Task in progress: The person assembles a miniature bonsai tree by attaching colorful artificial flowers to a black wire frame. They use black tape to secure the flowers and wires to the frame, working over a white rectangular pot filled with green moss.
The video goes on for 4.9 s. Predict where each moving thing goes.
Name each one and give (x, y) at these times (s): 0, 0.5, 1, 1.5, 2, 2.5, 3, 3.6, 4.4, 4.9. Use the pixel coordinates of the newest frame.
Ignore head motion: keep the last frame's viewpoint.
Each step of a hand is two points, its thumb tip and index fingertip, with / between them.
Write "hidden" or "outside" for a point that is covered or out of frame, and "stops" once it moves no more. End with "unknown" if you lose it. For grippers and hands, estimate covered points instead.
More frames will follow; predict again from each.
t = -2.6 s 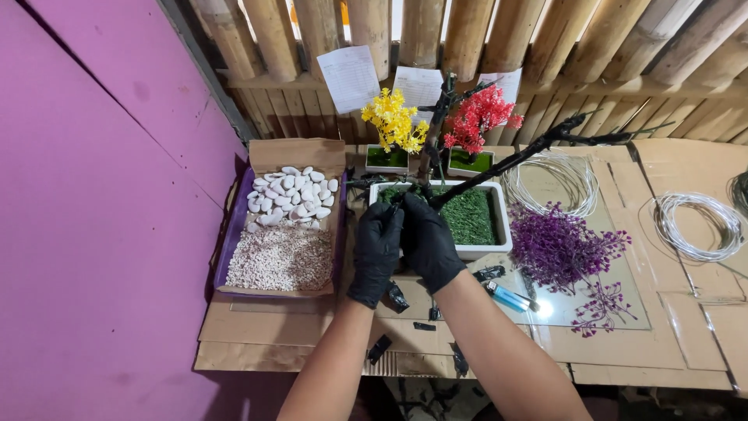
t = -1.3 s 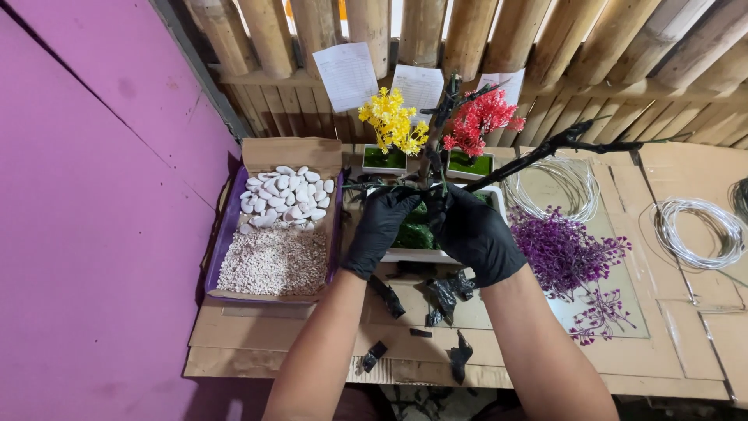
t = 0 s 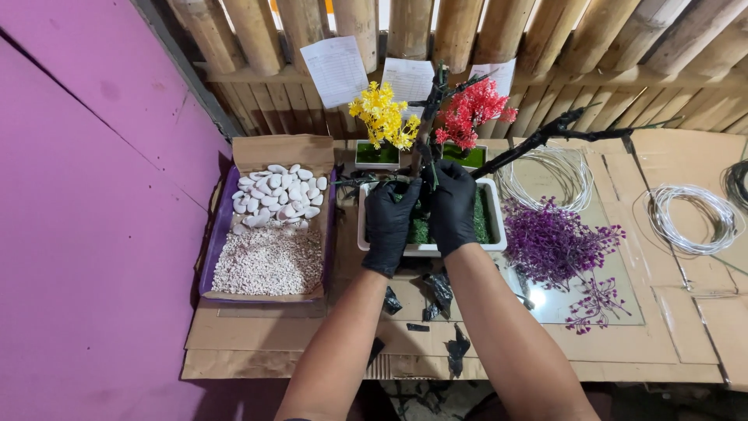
left hand: (424, 176)/(413, 199) (423, 176)/(414, 188) (423, 177)/(399, 171) (411, 183)/(403, 157) (387, 171)/(391, 157) (393, 181)/(390, 182) (397, 178)/(394, 183) (410, 189)/(408, 187) (389, 205)/(383, 190) (413, 173)/(407, 181)
right hand: (427, 165)/(428, 168) (424, 187)/(426, 169) (417, 190)/(424, 164) (405, 188)/(415, 156) (408, 189)/(418, 160) (410, 188)/(420, 162) (407, 186)/(417, 162) (416, 189)/(424, 168) (419, 185)/(421, 181) (422, 175)/(423, 177)

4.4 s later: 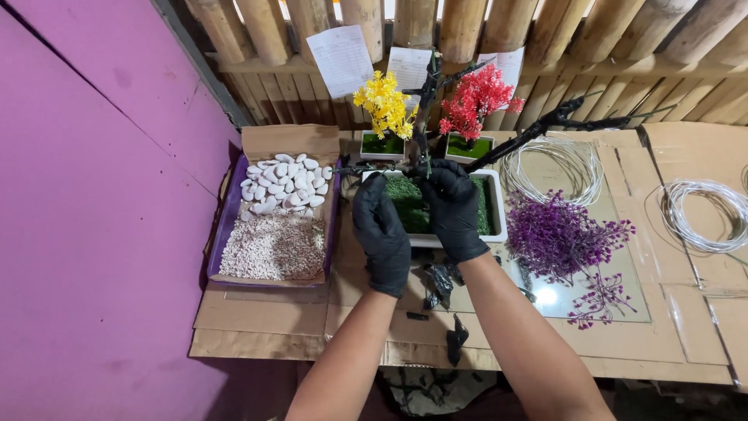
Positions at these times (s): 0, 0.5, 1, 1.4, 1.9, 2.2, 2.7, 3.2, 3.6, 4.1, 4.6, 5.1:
blue lighter: (503, 285) (503, 285) (503, 285) (503, 285) (503, 285) (503, 285) (503, 285) (503, 285) (503, 285) (503, 285) (498, 291) (447, 196)
left hand: (386, 192)/(380, 177) (411, 161)/(405, 169) (407, 174)/(408, 168) (407, 175)/(402, 176) (401, 171)/(399, 170) (413, 167)/(405, 172) (420, 162)/(410, 171) (421, 159)/(416, 168) (422, 158)/(413, 176) (422, 165)/(415, 174) stops
right hand: (416, 173)/(419, 169) (419, 163)/(420, 165) (412, 161)/(419, 160) (415, 160)/(420, 162) (420, 157)/(421, 160) (422, 160)/(423, 163) (423, 158)/(423, 160) (425, 159)/(424, 160) (429, 163)/(428, 163) (499, 219)/(509, 201) (495, 294)/(498, 276) (437, 209)/(445, 196)

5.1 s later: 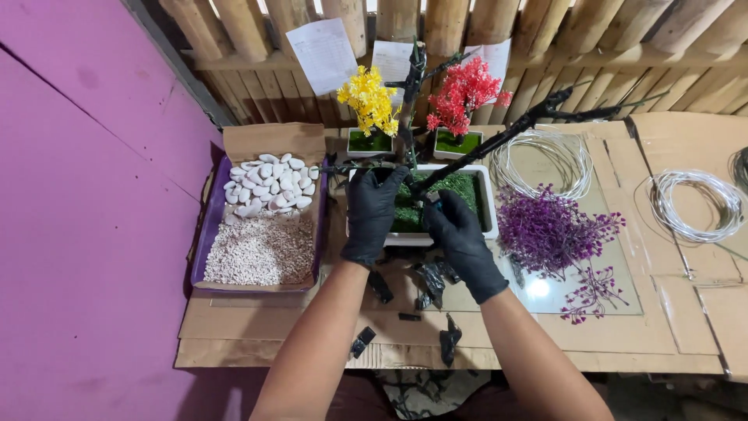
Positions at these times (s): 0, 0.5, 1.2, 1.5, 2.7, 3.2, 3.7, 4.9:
blue lighter: (434, 200) (437, 177) (425, 176) (425, 174) (430, 179) (428, 179) (425, 179) (460, 186)
right hand: (426, 209)/(434, 195) (419, 175)/(419, 176) (408, 173)/(418, 182) (410, 172)/(419, 182) (416, 177)/(430, 179) (414, 175)/(427, 178) (407, 177)/(422, 180) (429, 181)/(429, 171)

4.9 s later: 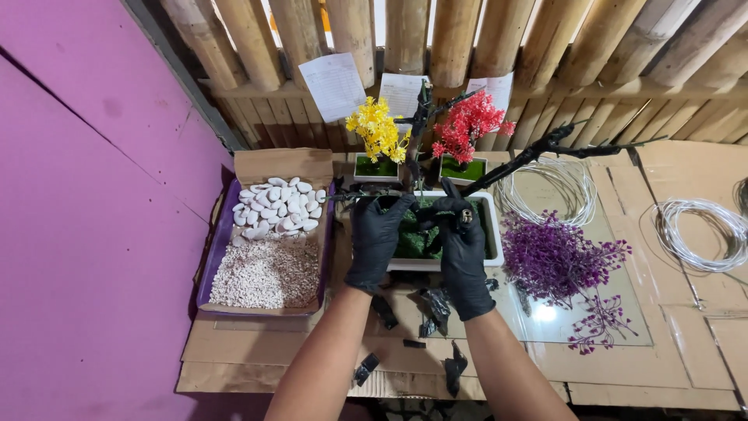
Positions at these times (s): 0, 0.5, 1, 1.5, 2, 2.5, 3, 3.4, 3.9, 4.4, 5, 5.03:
blue lighter: (465, 219) (479, 230) (475, 296) (506, 322) (507, 324) (509, 325) (509, 326) (510, 326) (509, 326) (496, 314) (433, 227) (433, 225)
left hand: (413, 188)/(404, 202) (413, 208)/(399, 203) (397, 203)/(397, 199) (397, 202)/(397, 197) (397, 210)/(397, 204) (397, 212)/(398, 208) (399, 213)/(399, 208) (401, 210)/(401, 204) (404, 210)/(402, 202) (407, 213)/(405, 205) stops
right hand: (435, 211)/(435, 202) (444, 234)/(448, 221) (466, 301)/(470, 287) (500, 325)/(500, 317) (501, 327)/(501, 319) (503, 328)/(503, 321) (503, 329)/(503, 322) (503, 329)/(504, 321) (502, 329)/(503, 320) (483, 319)/(491, 304) (422, 225)/(434, 226) (423, 222)/(434, 224)

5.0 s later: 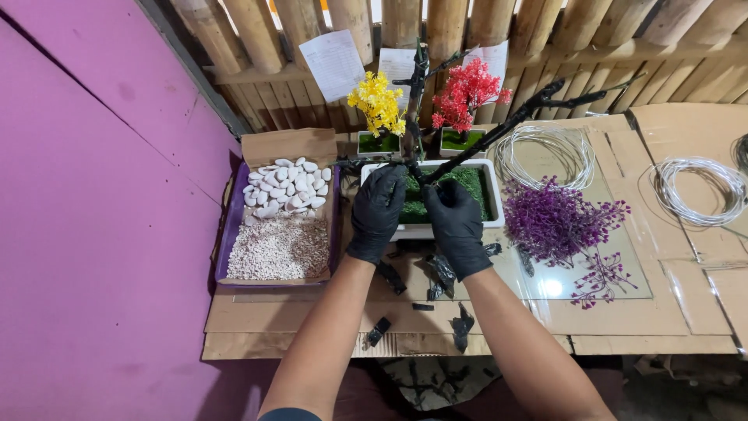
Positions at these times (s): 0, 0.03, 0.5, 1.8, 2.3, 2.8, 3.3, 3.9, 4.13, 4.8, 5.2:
blue lighter: (431, 185) (431, 183) (430, 175) (395, 199) (420, 199) (508, 278) (514, 278) stops
crumpled black tape strip: (441, 276) (441, 276) (441, 276) (441, 276) (441, 276) (441, 276) (441, 276) (441, 276) (436, 280) (473, 240) (470, 229)
left hand: (405, 178)/(404, 167) (404, 178)/(404, 168) (376, 172)/(371, 167) (378, 171)/(373, 167) (376, 171)/(374, 167) (382, 173)/(378, 177) (370, 254)/(333, 211) (388, 265)/(384, 262) (385, 270)/(369, 243) (427, 236)/(430, 234) (401, 219)/(405, 212)
right hand: (421, 187)/(433, 189) (422, 184)/(433, 186) (417, 176)/(431, 175) (393, 207)/(412, 160) (410, 206)/(430, 167) (502, 280)/(512, 266) (490, 293)/(525, 255) (445, 296)/(463, 267) (442, 269)/(453, 262) (507, 222)/(505, 219) (518, 227)/(522, 218)

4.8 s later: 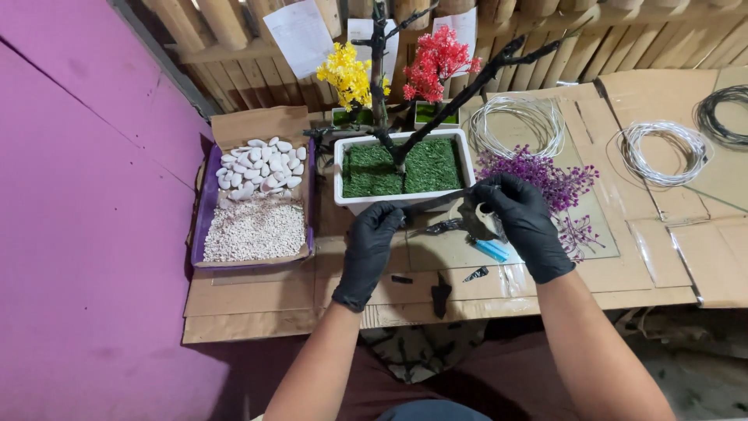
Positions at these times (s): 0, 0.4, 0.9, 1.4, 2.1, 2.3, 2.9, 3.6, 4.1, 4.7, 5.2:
crumpled black tape strip: (438, 201) (435, 186) (476, 215) (451, 200) stops
long black tape strip: hidden hidden (385, 220) (381, 223) (418, 218) (423, 221) (432, 219) (494, 208) (508, 180) (388, 203) (395, 211)
left hand: (399, 205)/(402, 203) (370, 188)/(374, 181) (384, 226)/(375, 221) (384, 216)/(379, 214) (387, 228)/(387, 228) (383, 230)/(382, 230) (328, 210)/(329, 213) (353, 203)/(346, 182) (468, 212)/(472, 202) (379, 176)/(377, 179) (387, 163)/(380, 164)
right hand: (474, 185)/(473, 183) (486, 190)/(490, 182) (497, 221)/(504, 220) (468, 226)/(474, 196) (440, 198)/(438, 198) (463, 189)/(458, 190) (531, 201)/(529, 206) (572, 158)/(565, 153) (550, 133)/(546, 124) (425, 237)/(433, 217) (396, 229)/(411, 182)

